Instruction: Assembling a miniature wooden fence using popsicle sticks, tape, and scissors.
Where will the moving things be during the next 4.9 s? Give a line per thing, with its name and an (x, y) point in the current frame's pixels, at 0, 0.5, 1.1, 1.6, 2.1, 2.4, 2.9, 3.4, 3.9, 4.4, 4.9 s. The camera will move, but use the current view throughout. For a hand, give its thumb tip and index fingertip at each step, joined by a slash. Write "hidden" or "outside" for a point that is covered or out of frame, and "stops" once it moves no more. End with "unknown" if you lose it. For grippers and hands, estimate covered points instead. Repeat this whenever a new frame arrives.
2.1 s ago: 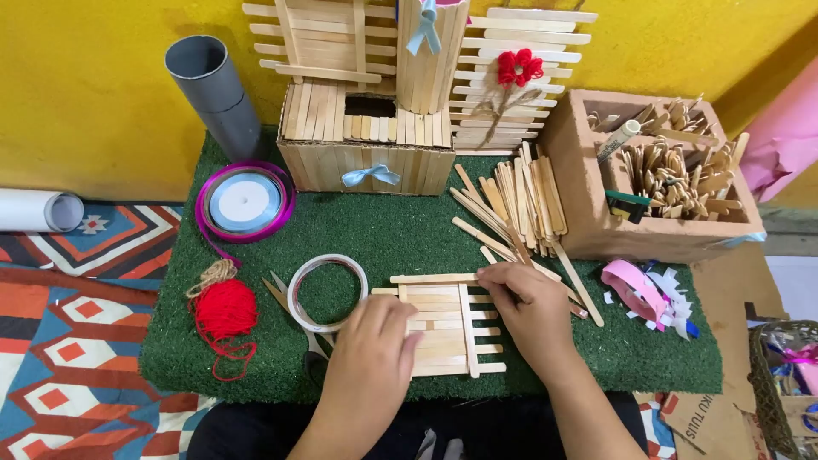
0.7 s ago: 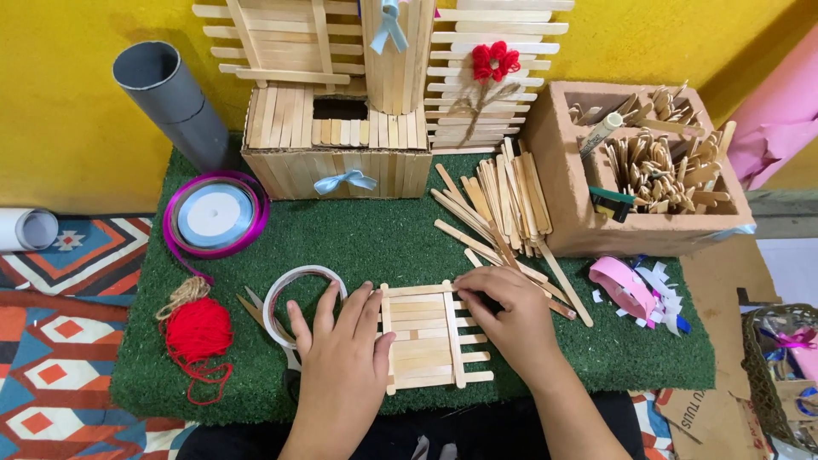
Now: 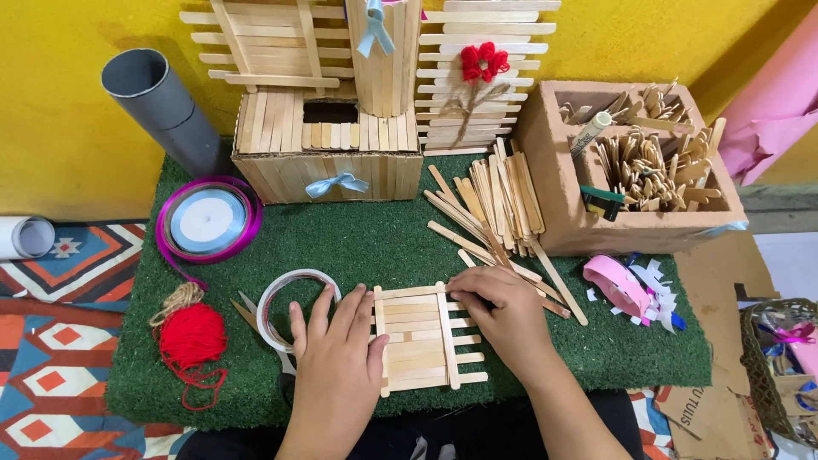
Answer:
popsicle-stick fence panel: (413, 337) (412, 339) (410, 342) (411, 341) (412, 341) (412, 341) (409, 339) (414, 339) (419, 351) (423, 351) (427, 322)
pale popsicle stick: (412, 291) (410, 293) (407, 295) (409, 295) (410, 294) (410, 295) (406, 294) (449, 316) (460, 354) (461, 370) (444, 361)
left hand: (383, 342)/(369, 297) (381, 344)/(383, 300) (380, 345)/(381, 301) (381, 342)/(372, 294) (381, 343)/(373, 296) (382, 342)/(374, 296) (478, 407)/(468, 332) (433, 410)/(443, 351) (399, 400)/(429, 376) (451, 388)/(450, 325) (446, 406)/(445, 359)
right hand: (457, 300)/(451, 289) (454, 304)/(449, 294) (453, 304)/(448, 296) (457, 303)/(450, 295) (457, 303)/(450, 293) (455, 304)/(449, 293) (454, 304)/(449, 296) (519, 324)/(504, 321) (482, 373)/(478, 376) (497, 362)/(479, 336) (484, 365)/(477, 345)

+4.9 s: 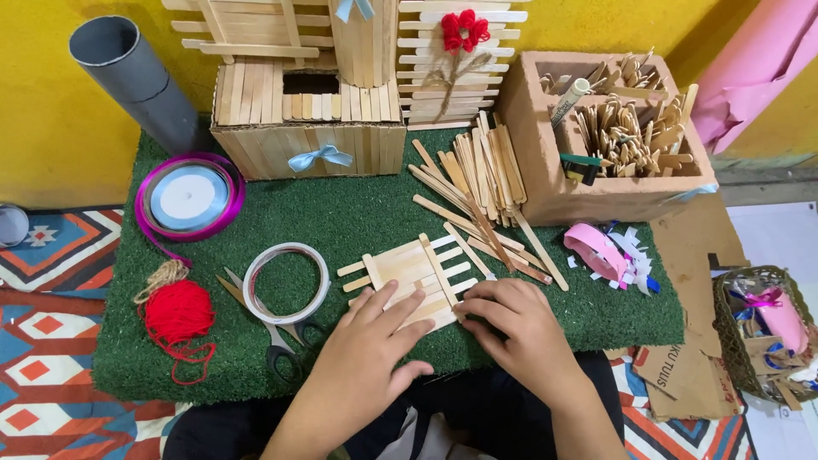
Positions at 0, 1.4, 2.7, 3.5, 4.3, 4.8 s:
popsicle-stick fence panel: (412, 289) (410, 286) (407, 295) (414, 290) (416, 296) (449, 283)
left hand: (431, 368)/(429, 324) (429, 348)/(459, 303) (396, 357)/(395, 350) (391, 316)/(369, 264) (383, 312)/(369, 255) (364, 331)/(309, 275)
right hand: (467, 329)/(460, 310) (476, 321)/(470, 310) (480, 330)/(452, 326) (466, 311)/(448, 280) (442, 272)/(429, 230) (491, 274)/(482, 244)

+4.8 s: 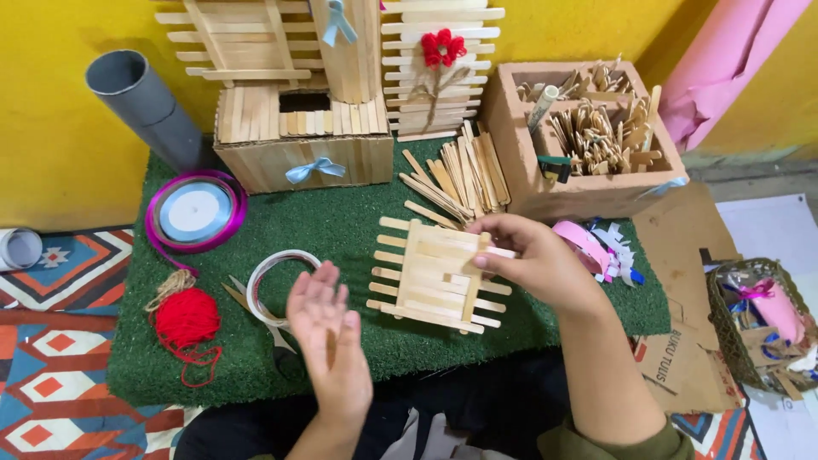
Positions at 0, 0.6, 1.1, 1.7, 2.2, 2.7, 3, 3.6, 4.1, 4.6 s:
popsicle-stick fence panel: (440, 275) (410, 270) (394, 267) (402, 272) (404, 271) (422, 292) (441, 348) (398, 301) (391, 290) (398, 277)
pale popsicle stick: (424, 317) (395, 314) (388, 309) (398, 314) (381, 313) (384, 315) (416, 394) (436, 280) (424, 318) (437, 277)
left hand: (360, 318)/(309, 267) (377, 310)/(385, 296) (368, 310)/(374, 293) (397, 315)/(392, 299) (384, 311)/(386, 291) (396, 320)/(389, 289) (367, 338)/(380, 288) (362, 310)/(350, 283) (354, 308)/(339, 282) (388, 328)/(353, 298)
right hand: (477, 264)/(468, 238) (470, 317)/(464, 252) (430, 310)/(437, 281) (436, 320)/(435, 297) (444, 326)/(436, 304) (480, 303)/(477, 286) (487, 331)/(478, 324) (486, 239)/(478, 209) (509, 258)/(505, 252) (505, 260)/(501, 249)

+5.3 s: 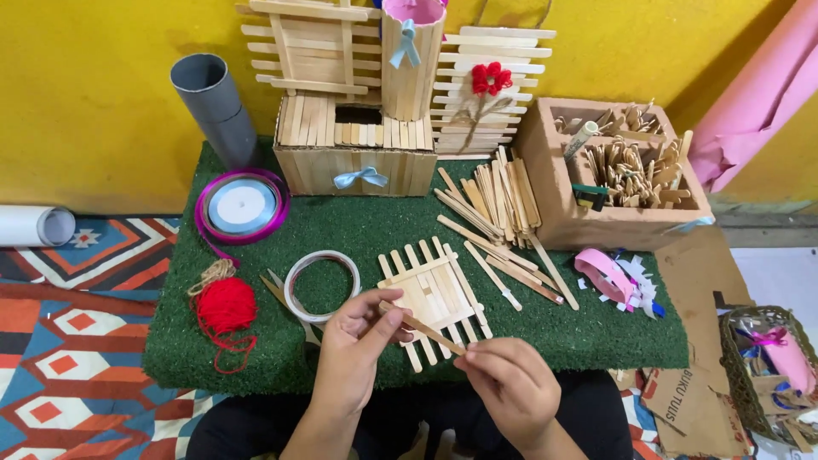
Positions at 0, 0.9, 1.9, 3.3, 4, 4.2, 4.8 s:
popsicle-stick fence panel: (432, 302) (434, 302) (455, 298) stops
pale popsicle stick: (468, 290) (469, 289) (472, 263) stops
darker brown popsicle stick: (423, 328) (483, 290) (460, 323) (450, 324) (464, 319) (445, 330) (437, 328)
left hand: (398, 315)/(401, 293) (396, 337)/(413, 318) (412, 326)/(419, 308) (400, 322)/(412, 308) (411, 323)/(390, 270) (460, 344)/(464, 333) (449, 335)/(451, 329)
right hand: (456, 359)/(470, 353) (526, 323)/(525, 314) (498, 339)/(496, 330) (482, 349)/(481, 341) (503, 346)/(513, 336) (487, 352)/(494, 346) (464, 349)/(475, 345)

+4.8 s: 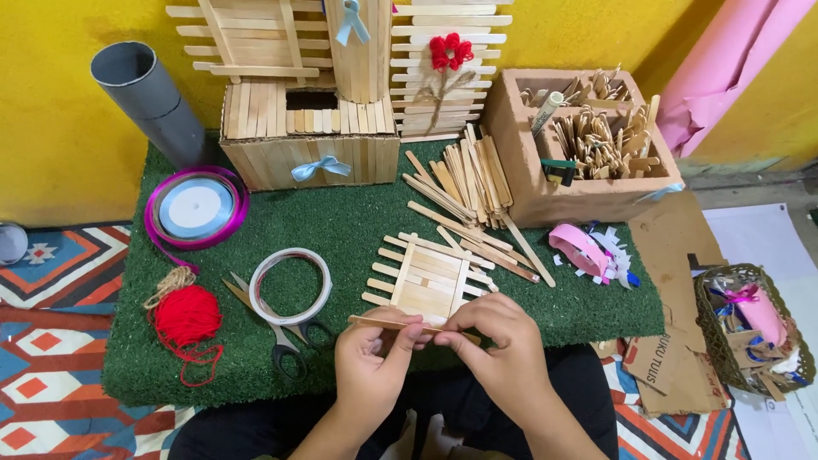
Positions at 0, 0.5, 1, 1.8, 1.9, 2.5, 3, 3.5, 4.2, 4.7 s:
darker brown popsicle stick: (401, 327) (384, 316) (384, 319) (380, 325) (356, 328) (382, 312) (385, 313) (404, 328) (420, 339) (423, 327)
left hand: (420, 328)/(423, 323) (399, 318)/(402, 309) (402, 319)/(406, 315) (397, 325)/(399, 315) (377, 326)/(377, 314) (397, 318)/(402, 311) (399, 319)/(408, 310) (412, 335)/(425, 331) (429, 343)/(441, 343) (422, 355)/(435, 348)
right hand: (436, 342)/(447, 337) (456, 316)/(445, 299) (433, 318)/(438, 315) (464, 290)/(456, 294) (520, 270)/(511, 278) (586, 260)/(593, 241) (594, 268)/(600, 255) (573, 275)/(602, 258) (569, 279)/(565, 256) (430, 309)/(430, 308)

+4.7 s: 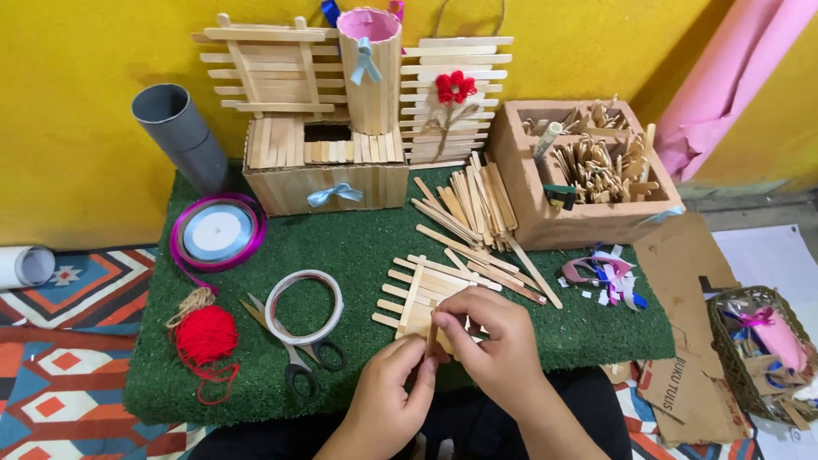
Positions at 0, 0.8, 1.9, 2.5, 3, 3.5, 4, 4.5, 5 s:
darker brown popsicle stick: (432, 340) (423, 334) (434, 341) (436, 339) (445, 344) (438, 345) (385, 333) stops
left hand: (431, 368)/(444, 361) (428, 361)/(441, 359) (432, 367)/(450, 366) (432, 368)/(451, 366) (443, 368)/(460, 365) (439, 364)/(455, 359) (399, 347)/(404, 325) (393, 343)/(400, 324) (391, 338)/(400, 325)
right hand: (439, 323)/(439, 321) (440, 308)/(433, 299) (438, 314)/(450, 315) (494, 274)/(482, 294) (462, 316)/(458, 318) (551, 285)/(545, 288) (627, 279)/(623, 258) (621, 274)/(623, 257) (610, 271)/(625, 243)

